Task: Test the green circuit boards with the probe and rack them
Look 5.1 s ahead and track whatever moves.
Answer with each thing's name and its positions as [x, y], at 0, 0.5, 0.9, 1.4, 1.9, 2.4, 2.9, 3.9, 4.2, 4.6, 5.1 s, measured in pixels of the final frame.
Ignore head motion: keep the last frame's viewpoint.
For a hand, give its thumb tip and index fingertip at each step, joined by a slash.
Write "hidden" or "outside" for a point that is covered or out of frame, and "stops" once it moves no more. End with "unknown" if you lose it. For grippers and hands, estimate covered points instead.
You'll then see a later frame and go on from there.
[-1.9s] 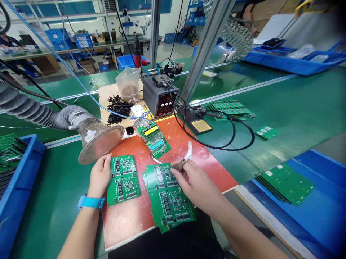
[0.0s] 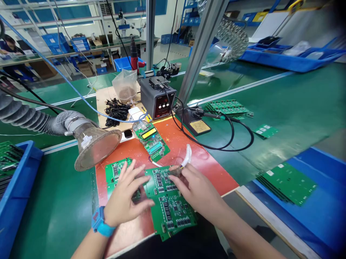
test probe with white cable: [177, 171] [176, 170] [176, 171] [197, 195] [195, 200] [195, 201] [194, 202] stops
left hand: [151, 202]/[150, 177] [160, 241]/[160, 184] [161, 240]/[161, 183] [160, 238]/[156, 177] [161, 238]/[159, 179] [161, 238]/[159, 179] [163, 239]/[159, 178] [151, 188]/[144, 167] [152, 188]/[148, 173] stops
right hand: [172, 174]/[170, 173] [173, 174]/[169, 172] [173, 174]/[169, 172] [190, 197]/[184, 194] [189, 204]/[183, 199] [190, 205]/[184, 200] [190, 205]/[185, 201] stops

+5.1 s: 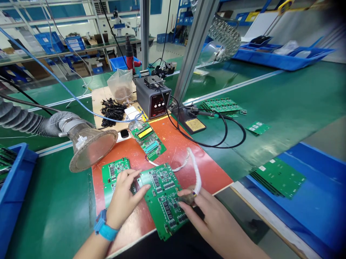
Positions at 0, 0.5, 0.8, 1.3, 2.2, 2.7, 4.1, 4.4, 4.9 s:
test probe with white cable: [188, 199] [192, 166] [171, 168] [168, 170] [167, 170] [168, 171] [168, 170] [177, 173] [188, 196]
green circuit board: [164, 197] [147, 192] [116, 185] stops
left hand: [147, 185]/[143, 172] [123, 171]/[123, 169] [99, 164]/[100, 160] [100, 164]/[102, 160] [104, 167]/[104, 163] [120, 172]/[115, 161] [142, 190]/[137, 166] [152, 202]/[148, 175] [153, 202]/[148, 174]
right hand: [184, 201]/[178, 198] [185, 169]/[179, 166] [167, 171]/[163, 171] [165, 174]/[162, 175] [164, 174]/[162, 175] [165, 174]/[162, 174] [165, 174]/[162, 173] [172, 179]/[168, 176] [185, 202]/[178, 198]

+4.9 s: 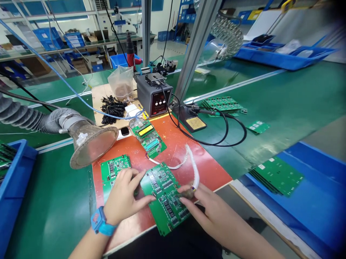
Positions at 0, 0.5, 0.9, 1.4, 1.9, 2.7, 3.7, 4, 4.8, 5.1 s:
test probe with white cable: [188, 193] [187, 195] [187, 195] [187, 194] [186, 194] [186, 194] [174, 166] stops
green circuit board: [166, 196] [166, 196] [166, 196] [166, 196] [166, 196] [166, 196] [116, 180] stops
left hand: [153, 198]/[148, 171] [153, 198]/[148, 171] [153, 198]/[148, 170] [154, 198]/[148, 170] [153, 199]/[147, 171] [154, 199]/[145, 172] [99, 159]/[101, 156] [102, 161]/[101, 157] [105, 164]/[101, 160] [105, 164]/[102, 160]
right hand: [184, 198]/[178, 194] [183, 198]/[178, 194] [184, 199]/[178, 194] [183, 200]/[178, 195] [183, 199]/[178, 194] [183, 198]/[177, 194] [169, 169]/[167, 170] stops

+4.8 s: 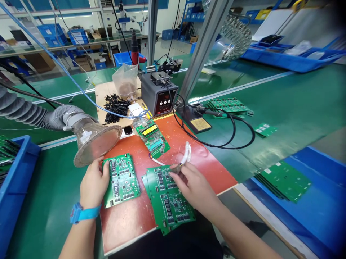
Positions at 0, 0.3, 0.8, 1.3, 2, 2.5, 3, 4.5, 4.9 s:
test probe with white cable: [176, 169] [177, 169] [177, 169] [177, 169] [177, 169] [185, 173] [192, 196] stops
left hand: [108, 162]/[104, 158] [108, 162]/[104, 159] [108, 162]/[104, 159] [134, 175]/[135, 168] [156, 224]/[155, 179] [156, 227]/[155, 181] [157, 226]/[155, 181] [152, 185]/[148, 165] [152, 186]/[148, 166]
right hand: [172, 172]/[170, 172] [173, 172]/[171, 172] [173, 172]/[170, 173] [173, 172]/[171, 173] [173, 173]/[170, 172] [180, 178]/[176, 174] [187, 200]/[182, 196] stops

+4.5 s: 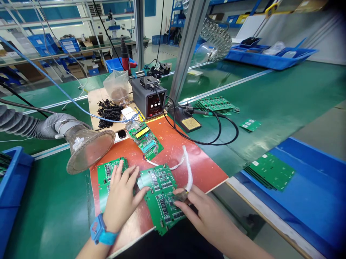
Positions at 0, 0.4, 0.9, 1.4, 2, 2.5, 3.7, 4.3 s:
test probe with white cable: [182, 196] [181, 196] [182, 195] [182, 195] [174, 164] [165, 169] stops
green circuit board: [164, 196] [164, 196] [164, 196] [164, 196] [125, 188] [117, 184] [115, 184] [114, 183]
left hand: [146, 187]/[141, 168] [146, 188]/[141, 168] [145, 187]/[145, 169] [146, 188]/[142, 171] [109, 168]/[110, 167] [103, 165]/[105, 163] [96, 168]/[95, 164] [115, 170]/[115, 168]
right hand: [179, 200]/[174, 196] [178, 199]/[173, 195] [179, 199]/[174, 195] [179, 199]/[173, 195] [170, 167]/[166, 166] [162, 172]/[159, 173] stops

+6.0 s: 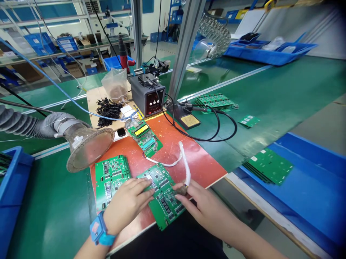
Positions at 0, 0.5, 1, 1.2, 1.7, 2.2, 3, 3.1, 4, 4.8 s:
left hand: [153, 198]/[156, 192] [154, 196]/[155, 190] [154, 195]/[154, 191] [156, 200]/[156, 191] [170, 232]/[162, 196] [173, 233]/[162, 196] [153, 194]/[155, 184] [154, 193]/[155, 184] [153, 193]/[139, 170] [153, 194]/[140, 172]

